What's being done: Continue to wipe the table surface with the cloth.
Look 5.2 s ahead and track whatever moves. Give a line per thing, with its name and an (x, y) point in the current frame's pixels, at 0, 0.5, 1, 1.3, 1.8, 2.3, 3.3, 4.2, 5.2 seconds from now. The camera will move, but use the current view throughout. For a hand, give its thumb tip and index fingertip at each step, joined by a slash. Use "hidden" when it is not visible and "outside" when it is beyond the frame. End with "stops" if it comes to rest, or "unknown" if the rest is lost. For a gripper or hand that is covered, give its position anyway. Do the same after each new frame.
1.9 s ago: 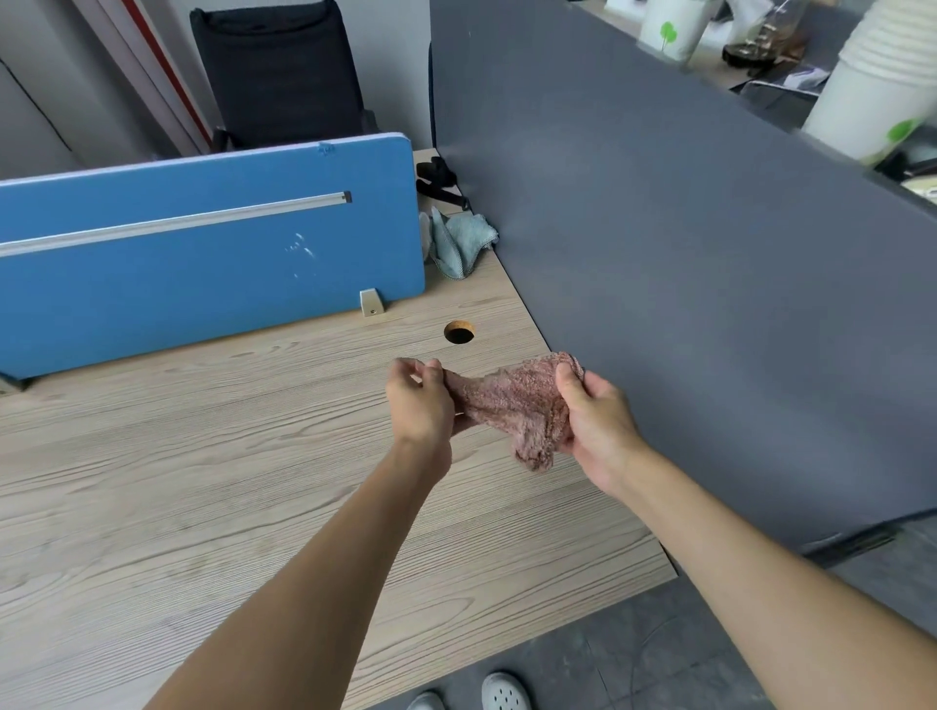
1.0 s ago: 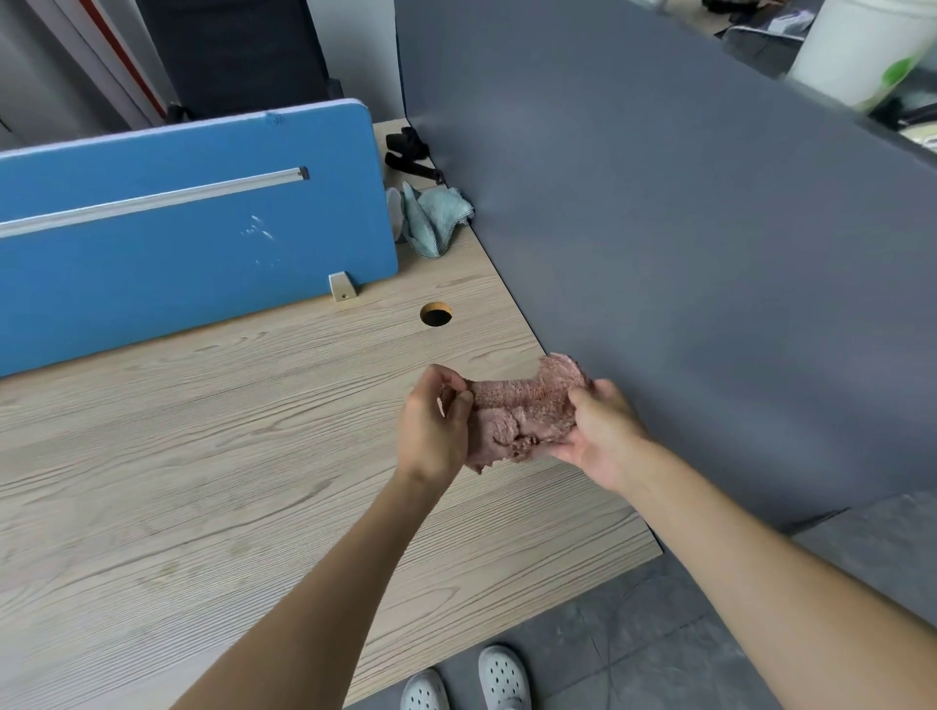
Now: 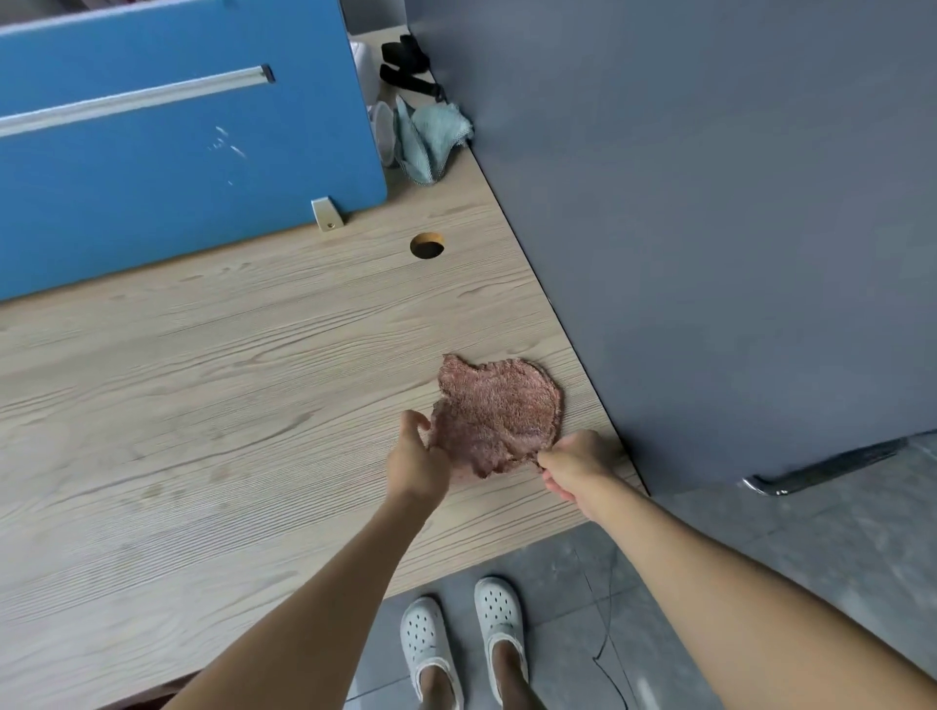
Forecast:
pink-brown cleaning cloth: (496, 414) (484, 430) (495, 443) (494, 457) (497, 457) (498, 455) (494, 407) (574, 433) (569, 411)
left hand: (427, 462)/(433, 430) (447, 483)/(445, 478) (458, 504)/(464, 497) (450, 497)/(445, 506) (474, 460)/(475, 411) (448, 469)/(464, 425) (434, 427)/(419, 365) (451, 437)/(439, 350) (430, 392)/(431, 315)
right hand: (539, 457)/(543, 466) (525, 479)/(533, 484) (542, 465)/(538, 480) (612, 473)/(606, 492) (525, 407)/(539, 411) (551, 413)/(577, 414) (527, 405)/(515, 376) (541, 437)/(544, 400) (530, 404)/(546, 371)

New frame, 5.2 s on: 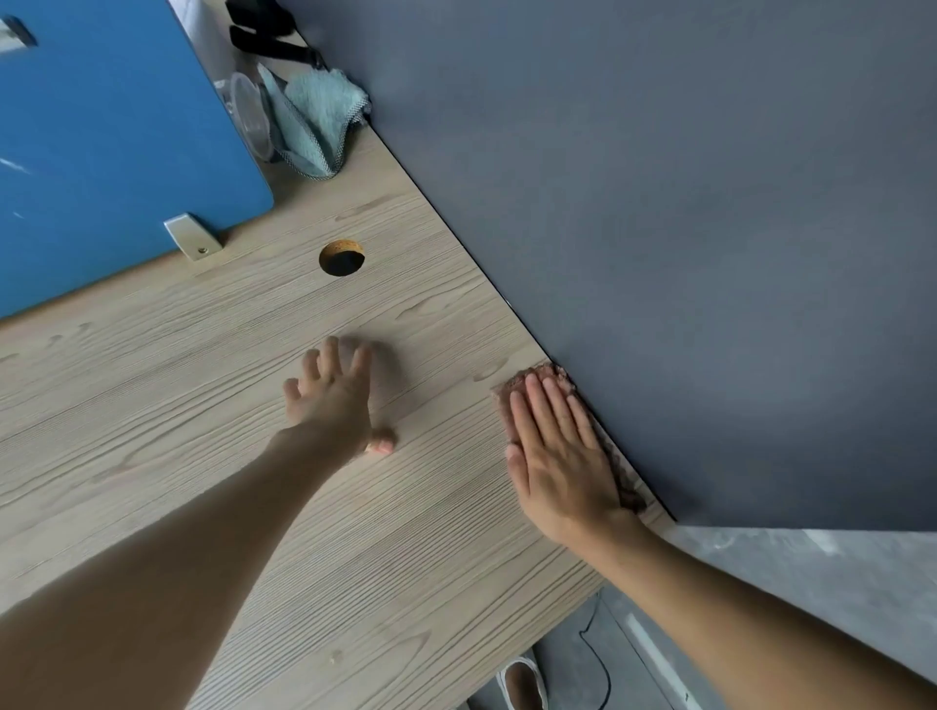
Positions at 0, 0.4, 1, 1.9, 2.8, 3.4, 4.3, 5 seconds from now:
pink-brown cleaning cloth: (564, 439) (542, 412) (498, 363) (460, 328) (438, 255) (418, 234) (370, 207) (387, 256)
left hand: (385, 449)/(367, 349) (385, 442)/(369, 346) (370, 418)/(330, 336) (347, 393)/(314, 311) (323, 355)/(281, 254) (310, 349)/(280, 255) (302, 344)/(280, 252) (311, 347)/(281, 253)
right hand: (515, 441)/(524, 393) (499, 403)/(512, 360) (454, 363)/(457, 321) (414, 327)/(418, 292) (400, 246)/(409, 218) (373, 228)/(383, 204) (330, 201)/(320, 182) (349, 257)/(337, 232)

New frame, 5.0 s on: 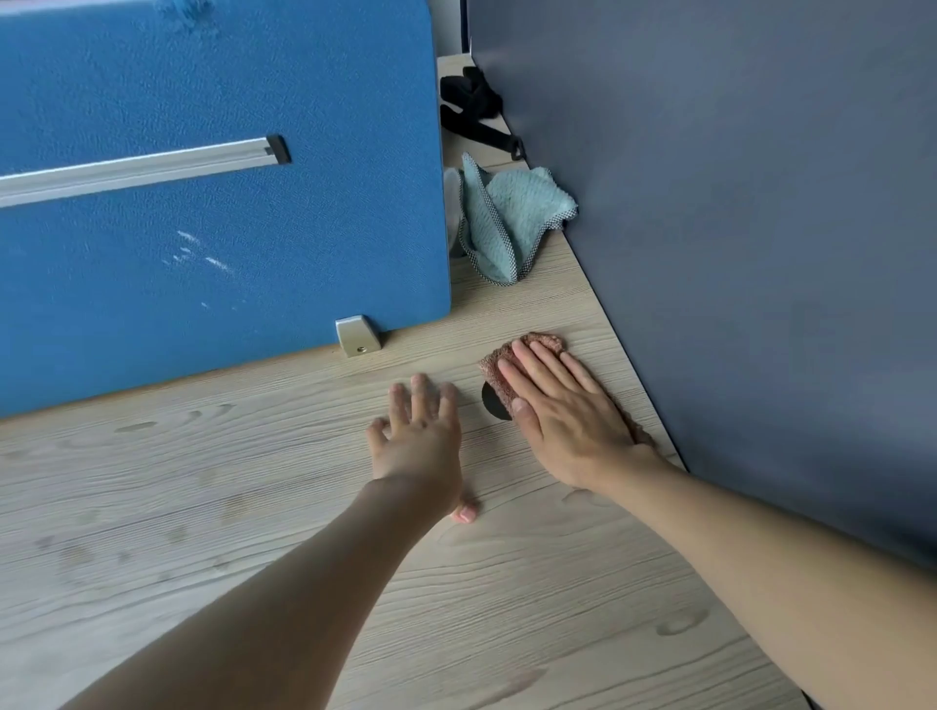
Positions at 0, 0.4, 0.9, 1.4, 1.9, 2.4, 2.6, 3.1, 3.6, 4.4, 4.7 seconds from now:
pink-brown cleaning cloth: (562, 405) (569, 457) (590, 467) (591, 512) (595, 595) (628, 699) outside outside outside outside outside
left hand: (448, 496)/(442, 373) (482, 569)/(444, 437) (477, 569)/(440, 442) (467, 648)/(446, 492) outside/(466, 568) outside/(467, 571) outside/(476, 622) outside/(475, 655) outside/(473, 662) outside outside
right hand: (520, 399)/(506, 357) (521, 458)/(513, 408) (548, 460)/(541, 407) (551, 501)/(543, 444) (540, 589)/(539, 517) (565, 672)/(576, 587) outside/(561, 632) outside/(632, 645) outside outside outside

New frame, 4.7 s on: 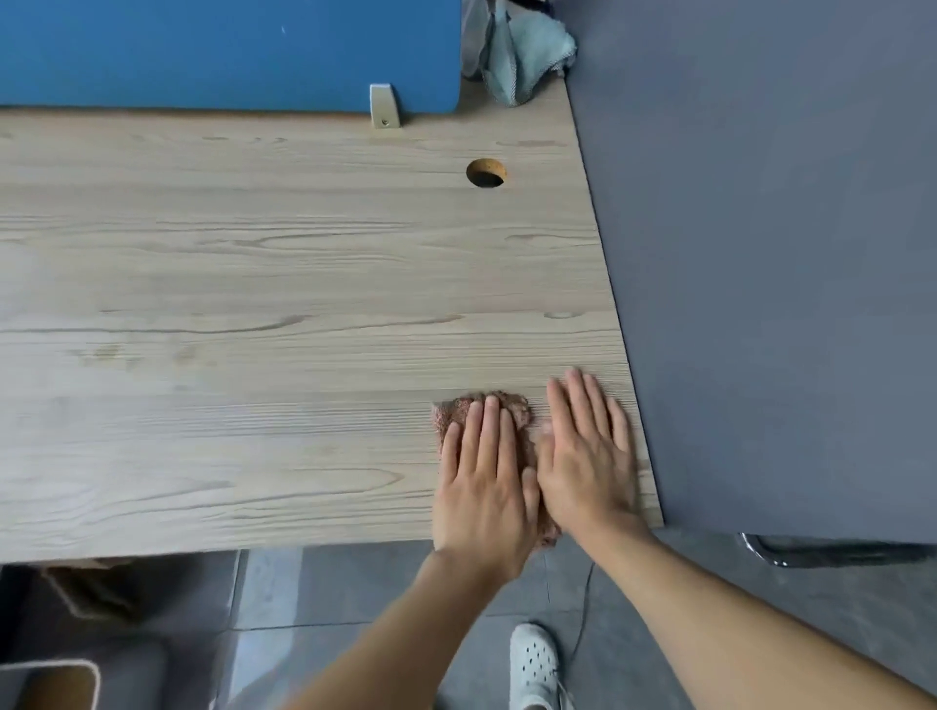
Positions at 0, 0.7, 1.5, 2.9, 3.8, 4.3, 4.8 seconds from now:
pink-brown cleaning cloth: (492, 468) (434, 470) (449, 441) (435, 373) (448, 338) (441, 322) (425, 278)
left hand: (521, 464)/(494, 414) (464, 459)/(449, 405) (477, 434)/(481, 381) (466, 356)/(457, 308) (480, 332)/(479, 286) (466, 320)/(481, 280) (453, 269)/(462, 233)
right hand: (553, 430)/(560, 385) (550, 428)/(554, 394) (532, 403)/(534, 360) (522, 344)/(536, 310) (523, 349)/(537, 314) (525, 318)/(536, 310) (502, 274)/(519, 251)

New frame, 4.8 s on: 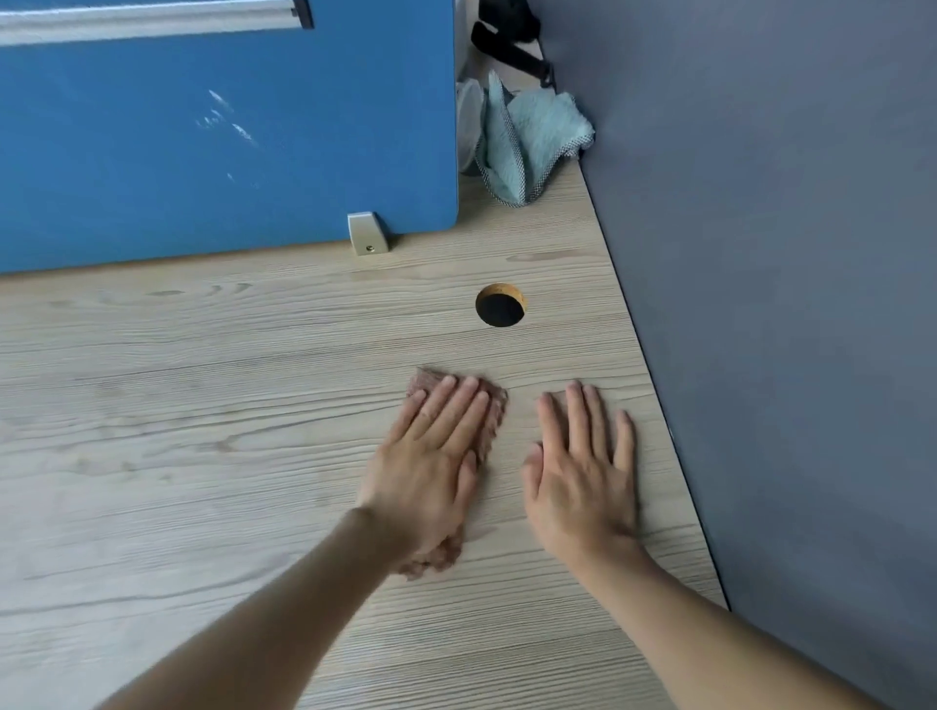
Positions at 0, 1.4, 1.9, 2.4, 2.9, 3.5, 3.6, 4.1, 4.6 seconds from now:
pink-brown cleaning cloth: (441, 467) (435, 372) (435, 331) (421, 309) (399, 325) (401, 373) (386, 348) (372, 326) (384, 367)
left hand: (475, 454)/(480, 396) (463, 357)/(481, 311) (467, 305)/(456, 257) (448, 288)/(447, 244) (425, 298)/(413, 253) (431, 356)/(431, 308) (413, 322)/(407, 276) (397, 300)/(387, 255) (418, 345)/(402, 296)
right hand: (537, 450)/(551, 403) (503, 362)/(521, 325) (503, 364)/(519, 325) (504, 363)/(519, 325) (492, 370)/(507, 327) (476, 384)/(495, 340) stops

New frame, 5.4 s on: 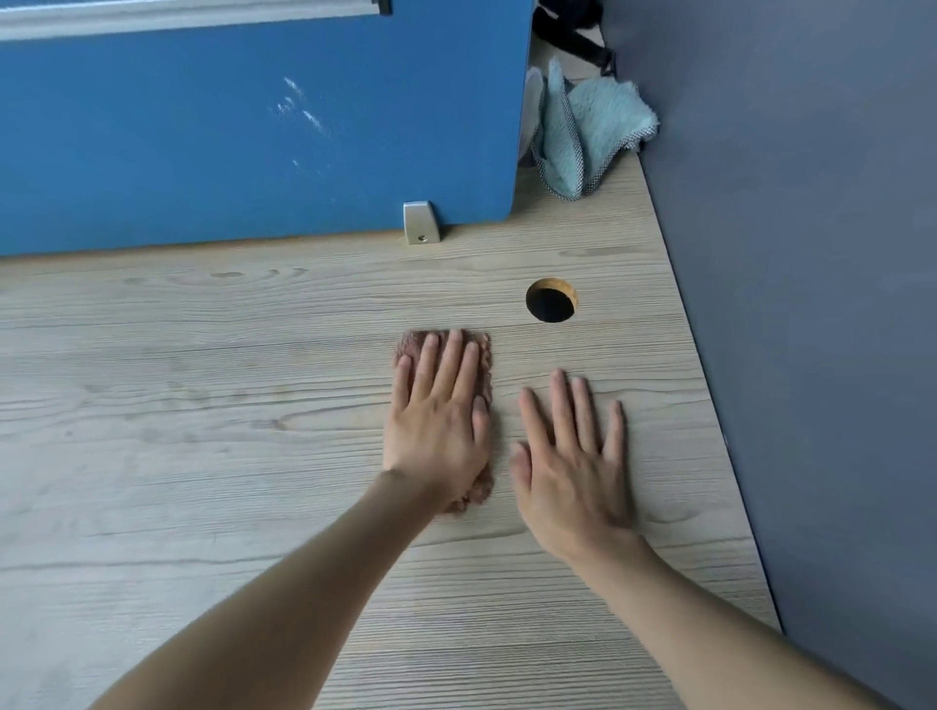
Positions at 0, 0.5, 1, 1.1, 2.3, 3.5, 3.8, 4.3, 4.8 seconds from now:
pink-brown cleaning cloth: (444, 420) (439, 449) (428, 468) (427, 469) (422, 579) outside outside outside (340, 706)
left hand: (478, 398)/(467, 342) (471, 434)/(466, 379) (457, 444)/(449, 386) (457, 450)/(444, 390) (451, 560)/(435, 489) outside/(412, 646) outside/(378, 633) outside/(358, 629) (375, 673)/(362, 590)
right hand: (517, 447)/(528, 395) (517, 447)/(530, 394) (524, 503)/(531, 443) (523, 522)/(532, 459) (526, 585)/(533, 515) (502, 659)/(511, 577) (461, 644)/(477, 569) (452, 575)/(469, 501) (452, 576)/(469, 501)

